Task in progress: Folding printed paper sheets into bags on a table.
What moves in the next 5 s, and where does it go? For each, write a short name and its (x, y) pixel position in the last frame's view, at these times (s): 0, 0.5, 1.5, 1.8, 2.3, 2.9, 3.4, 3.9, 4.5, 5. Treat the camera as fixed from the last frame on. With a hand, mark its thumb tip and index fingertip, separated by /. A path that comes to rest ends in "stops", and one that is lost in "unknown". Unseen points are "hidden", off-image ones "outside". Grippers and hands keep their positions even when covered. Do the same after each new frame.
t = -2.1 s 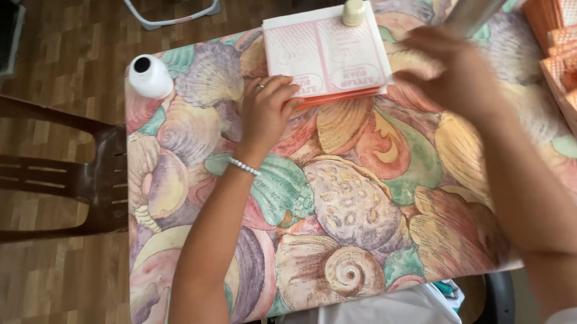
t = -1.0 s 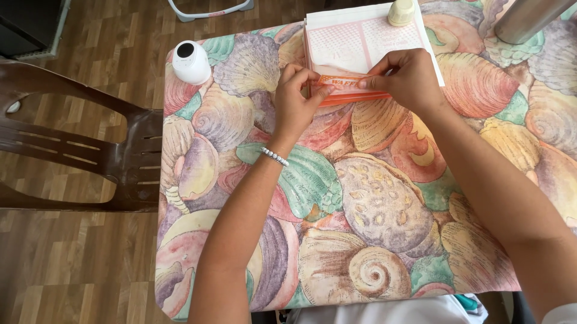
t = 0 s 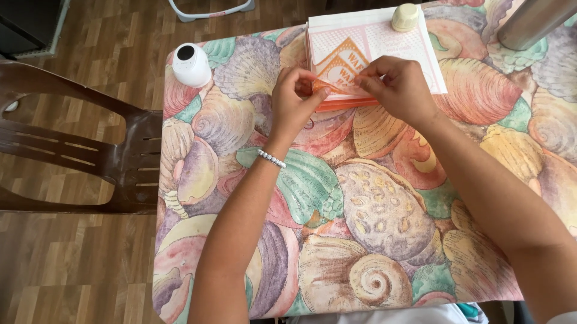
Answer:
pink-printed Waffle Haus paper sheets: (371, 52) (372, 55) (355, 76) (349, 78) (357, 81) (388, 87) (395, 104) (397, 106) (390, 114) (388, 110)
small cream-colored bottle: (405, 17) (405, 17) (390, 41) (392, 26) (409, 16) (409, 16) (409, 16) (409, 16) (409, 16) hidden
left hand: (329, 90)/(316, 83) (326, 87)/(326, 79) (311, 75)/(316, 81) (298, 67)/(309, 76) (308, 79)/(312, 80) (332, 103)/(328, 87) (331, 115)/(319, 129) (321, 115)/(318, 126) (325, 120)/(328, 115) (323, 121)/(330, 115)
right hand: (356, 80)/(360, 82) (350, 92)/(354, 88) (378, 56)/(386, 29) (393, 23)/(393, 18) (417, 42)/(424, 35) (431, 85)/(438, 64) (437, 112)/(436, 94) (449, 107)/(445, 101) (429, 120)/(442, 94) (429, 116)/(440, 106)

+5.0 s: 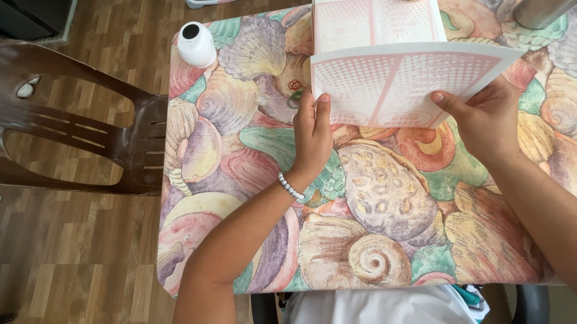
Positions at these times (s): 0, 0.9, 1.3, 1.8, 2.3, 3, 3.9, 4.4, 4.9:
pink-printed Waffle Haus paper sheets: (391, 86) (395, 85) (397, 86) (395, 85) (393, 85) (394, 89) (393, 170) stops
left hand: (324, 97)/(332, 91) (335, 104)/(336, 95) (334, 104)/(338, 94) (330, 104)/(333, 96) (330, 104)/(333, 88) (330, 107)/(336, 94) (331, 135)/(335, 130) (330, 133)/(334, 134) (327, 136)/(338, 131)
right hand: (434, 94)/(447, 83) (434, 97)/(447, 84) (434, 95)/(449, 87) (432, 96)/(442, 91) (435, 96)/(463, 63) (389, 42)/(393, 50) (370, 128)/(366, 124) (372, 127)/(371, 125) (383, 130)/(374, 130)

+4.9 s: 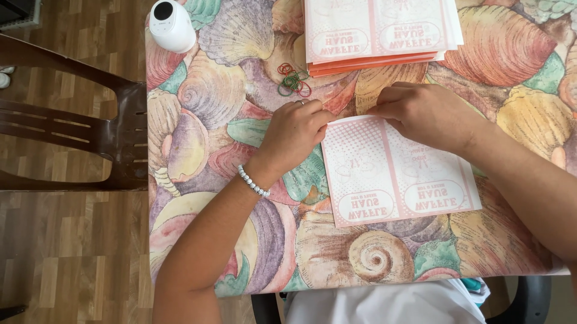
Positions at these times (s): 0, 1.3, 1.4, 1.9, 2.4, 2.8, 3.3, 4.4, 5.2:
left hand: (323, 126)/(335, 120) (328, 128)/(325, 138) (329, 128)/(327, 138) (326, 129)/(327, 139) (328, 133)/(319, 136) (341, 140)/(356, 121) (338, 143)/(352, 125) (354, 139)/(363, 130) (354, 138)/(372, 120)
right hand: (384, 118)/(375, 117) (387, 126)/(364, 123) (387, 127)/(360, 121) (386, 126)/(360, 122) (385, 124)/(354, 121) (381, 126)/(379, 128) (391, 121)/(396, 127) (450, 114)/(440, 119) (425, 121)/(410, 124)

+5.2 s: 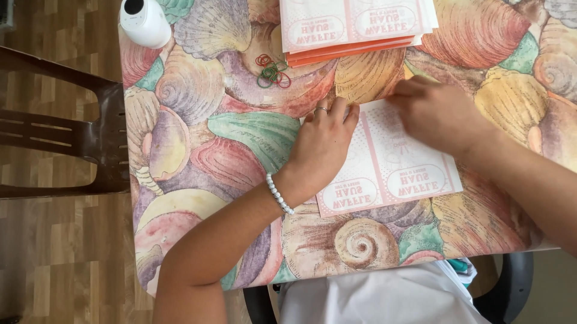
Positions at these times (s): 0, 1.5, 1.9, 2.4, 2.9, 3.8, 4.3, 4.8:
pink-printed Waffle Haus paper sheets: (376, 154) (390, 93) (392, 113) (370, 160) stops
left hand: (336, 127)/(353, 108) (338, 100)/(336, 101) (346, 122)/(349, 113) (310, 142)/(301, 121) (310, 145)/(306, 120) (310, 146)/(304, 119) (309, 146)/(308, 118) (324, 141)/(291, 100)
right hand: (406, 106)/(392, 110) (321, 65)/outside (329, 28)/(327, 42) (310, 106)/(306, 99) (311, 111)/(308, 103) (331, 117)/(334, 119) (326, 116)/(338, 123) (327, 100)/(328, 101)

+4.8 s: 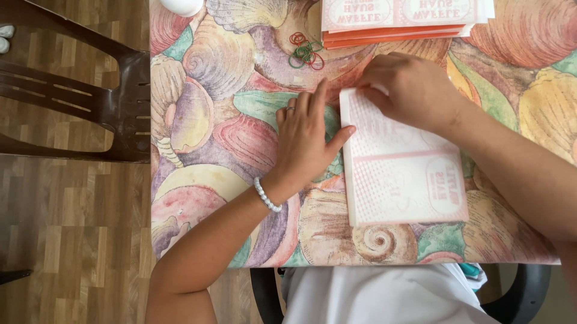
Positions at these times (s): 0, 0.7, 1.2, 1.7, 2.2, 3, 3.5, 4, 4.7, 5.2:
pink-printed Waffle Haus paper sheets: (403, 154) (427, 101) (438, 99) (437, 95) (432, 129) (388, 149) stops
left hand: (356, 128)/(327, 82) (372, 108)/(361, 83) (370, 112)/(368, 110) (367, 106)/(367, 100) (377, 135)/(377, 124) (340, 130)/(323, 98) stops
right hand: (363, 86)/(364, 87) (442, 112)/(453, 87) (435, 112)/(445, 98) (482, 103)/(541, 27) (377, 32)/(365, 46) (335, 92)/(333, 84) (363, 96)/(363, 99) (362, 97)/(368, 105) (359, 99)/(363, 104) (357, 98)/(359, 104)

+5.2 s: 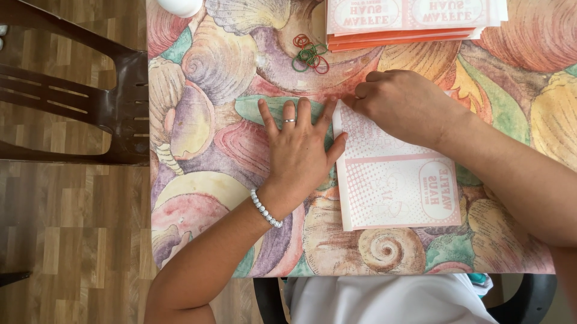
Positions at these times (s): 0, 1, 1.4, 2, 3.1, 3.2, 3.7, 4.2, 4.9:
pink-printed Waffle Haus paper sheets: (397, 157) (397, 158) (399, 158) (396, 158) (398, 158) (399, 157) (396, 158) (396, 157) (414, 130)
left hand: (345, 135)/(331, 101) (345, 133)/(327, 101) (349, 135)/(357, 95) (353, 137)/(356, 98) (354, 127)/(368, 93) (351, 127)/(374, 93) (355, 120)/(377, 95) (354, 123)/(374, 98) (388, 91)/(367, 92)
right hand: (364, 104)/(367, 110) (362, 108)/(362, 109) (381, 102)/(380, 107) (396, 108)/(386, 102) (438, 105)/(413, 93) (441, 103)/(411, 93) (450, 104)/(419, 97) (404, 112)/(398, 109) (454, 129)/(452, 66)

